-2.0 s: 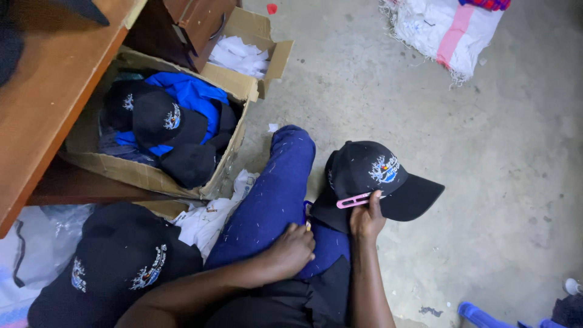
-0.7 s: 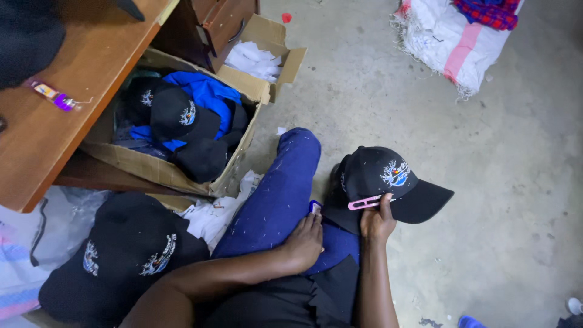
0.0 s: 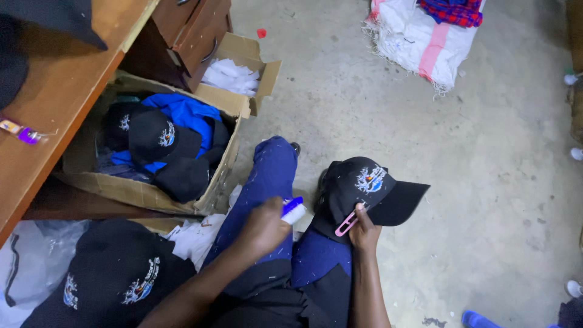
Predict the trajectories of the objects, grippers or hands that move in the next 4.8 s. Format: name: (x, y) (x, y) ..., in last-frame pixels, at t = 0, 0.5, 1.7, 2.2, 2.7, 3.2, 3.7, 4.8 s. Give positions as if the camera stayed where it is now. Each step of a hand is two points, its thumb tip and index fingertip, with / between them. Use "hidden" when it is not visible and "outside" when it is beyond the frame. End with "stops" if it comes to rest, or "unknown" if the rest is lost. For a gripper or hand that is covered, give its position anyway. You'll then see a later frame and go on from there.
black embroidered cap: (367, 192) (342, 188) (341, 184) (338, 185) (343, 186) (344, 185) (353, 189) (342, 191)
pink thread snips: (349, 222) (330, 225) (324, 228) (319, 236) (324, 230) (325, 228) (332, 228) hidden
purple brush with white bristles: (290, 212) (266, 187) (318, 172) (332, 172) (328, 180) (320, 190) (299, 146) (318, 242)
left hand: (281, 227)/(282, 211) (263, 209)/(255, 184) (320, 194)/(317, 175) (328, 201)/(333, 181) (322, 195)/(324, 177) (312, 207)/(314, 187) (294, 165)/(295, 148) (328, 223)/(331, 216)
right hand: (359, 210)/(372, 198) (333, 209)/(336, 196) (327, 212)/(327, 203) (318, 219)/(315, 224) (321, 217)/(318, 213) (326, 214)/(325, 205) (336, 215)/(341, 198) (320, 230)/(313, 220)

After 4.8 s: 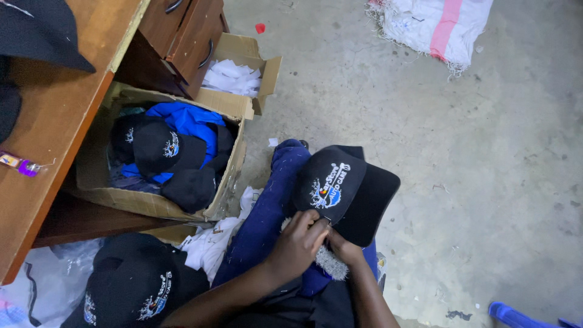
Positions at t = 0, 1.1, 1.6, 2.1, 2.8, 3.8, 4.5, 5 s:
pink thread snips: hidden (314, 204) (303, 188) (303, 188) (302, 190) (297, 195) (298, 194) (288, 187)
left hand: (328, 236)/(329, 228) (312, 211)/(322, 205) (313, 204)/(323, 190) (318, 205)/(323, 190) (314, 207)/(319, 193) (313, 209)/(317, 193) (311, 207)/(316, 196) (298, 200)/(302, 186)
right hand: (324, 237)/(316, 227) (334, 219)/(323, 216) (333, 233)/(328, 219) (328, 233)/(324, 221) (326, 235)/(325, 232) (319, 236)/(325, 228) stops

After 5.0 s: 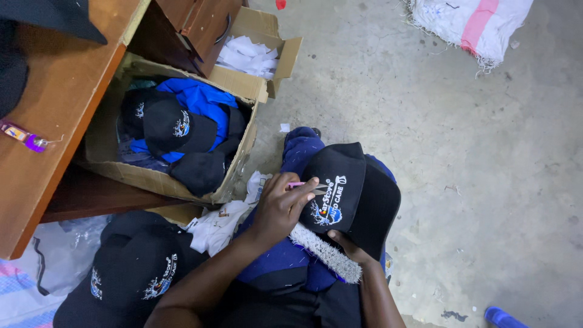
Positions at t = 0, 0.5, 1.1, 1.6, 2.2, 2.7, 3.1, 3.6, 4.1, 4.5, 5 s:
left hand: (313, 199)/(319, 185) (312, 197)/(318, 183) (308, 197)/(315, 180) (307, 195)/(317, 184) (304, 191)/(309, 174) (304, 189)/(310, 175) (307, 195)/(313, 179) (308, 198)/(317, 183) (307, 192)/(315, 176) (307, 191)/(313, 176) (306, 187)/(313, 174)
right hand: (328, 236)/(335, 227) (328, 234)/(334, 223) (329, 233)/(333, 212) (329, 233)/(333, 214) (329, 231)/(336, 211) stops

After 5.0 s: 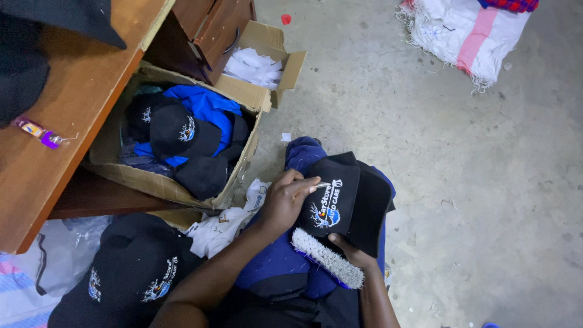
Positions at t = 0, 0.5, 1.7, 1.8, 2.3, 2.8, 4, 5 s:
pink thread snips: (310, 185) (307, 200) (313, 196) stops
left hand: (312, 192)/(319, 180) (314, 213)/(322, 199) (318, 209)/(328, 200) stops
right hand: (333, 239)/(340, 220) (336, 228)/(336, 212) (352, 227)/(356, 206) (352, 227)/(355, 206) (352, 227)/(356, 206) (353, 226)/(357, 206) (345, 226)/(343, 208) (344, 225)/(343, 206)

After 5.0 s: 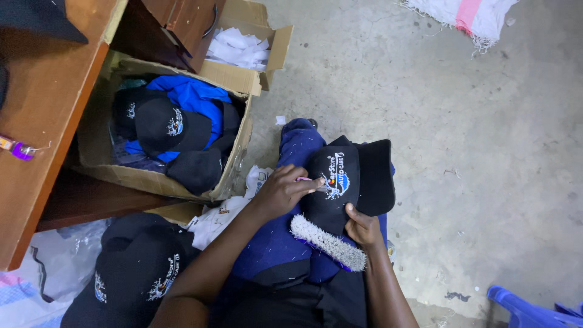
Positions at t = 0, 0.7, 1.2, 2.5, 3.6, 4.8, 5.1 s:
left hand: (315, 196)/(323, 190) (313, 195)/(321, 187) (314, 195)/(320, 192) (311, 189)/(320, 182) (308, 194)/(314, 181) (313, 201)/(320, 190) (316, 194)/(322, 184)

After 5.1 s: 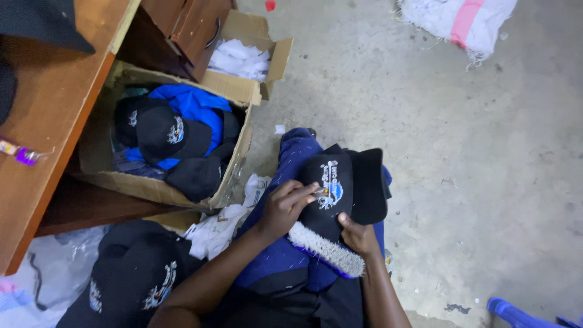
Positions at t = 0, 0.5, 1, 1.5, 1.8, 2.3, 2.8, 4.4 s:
black embroidered cap: (340, 190) (340, 186) (342, 190) (341, 190) (350, 189) (419, 218) (378, 200) (381, 202)
pink thread snips: (307, 193) (306, 191) (305, 189) (315, 192) (350, 210) (405, 237) (375, 236) (330, 220)
purple lighter: (16, 151) (16, 151) (16, 151) (16, 151) (16, 151) (16, 151) (16, 151) (289, 246)
left hand: (314, 201)/(319, 191) (330, 239)/(335, 222) (318, 202)/(324, 178) (320, 198)/(324, 183) (322, 199)/(326, 181) (391, 262)/(406, 237) (137, 162)/(92, 138) (287, 211)/(304, 233)
right hand: (338, 213)/(332, 203) (334, 231)/(332, 239) (331, 220)/(326, 220) (331, 219)/(328, 212) (346, 216)/(344, 202) (404, 254)/(415, 235) (385, 227)/(393, 211) (333, 239)/(343, 225)

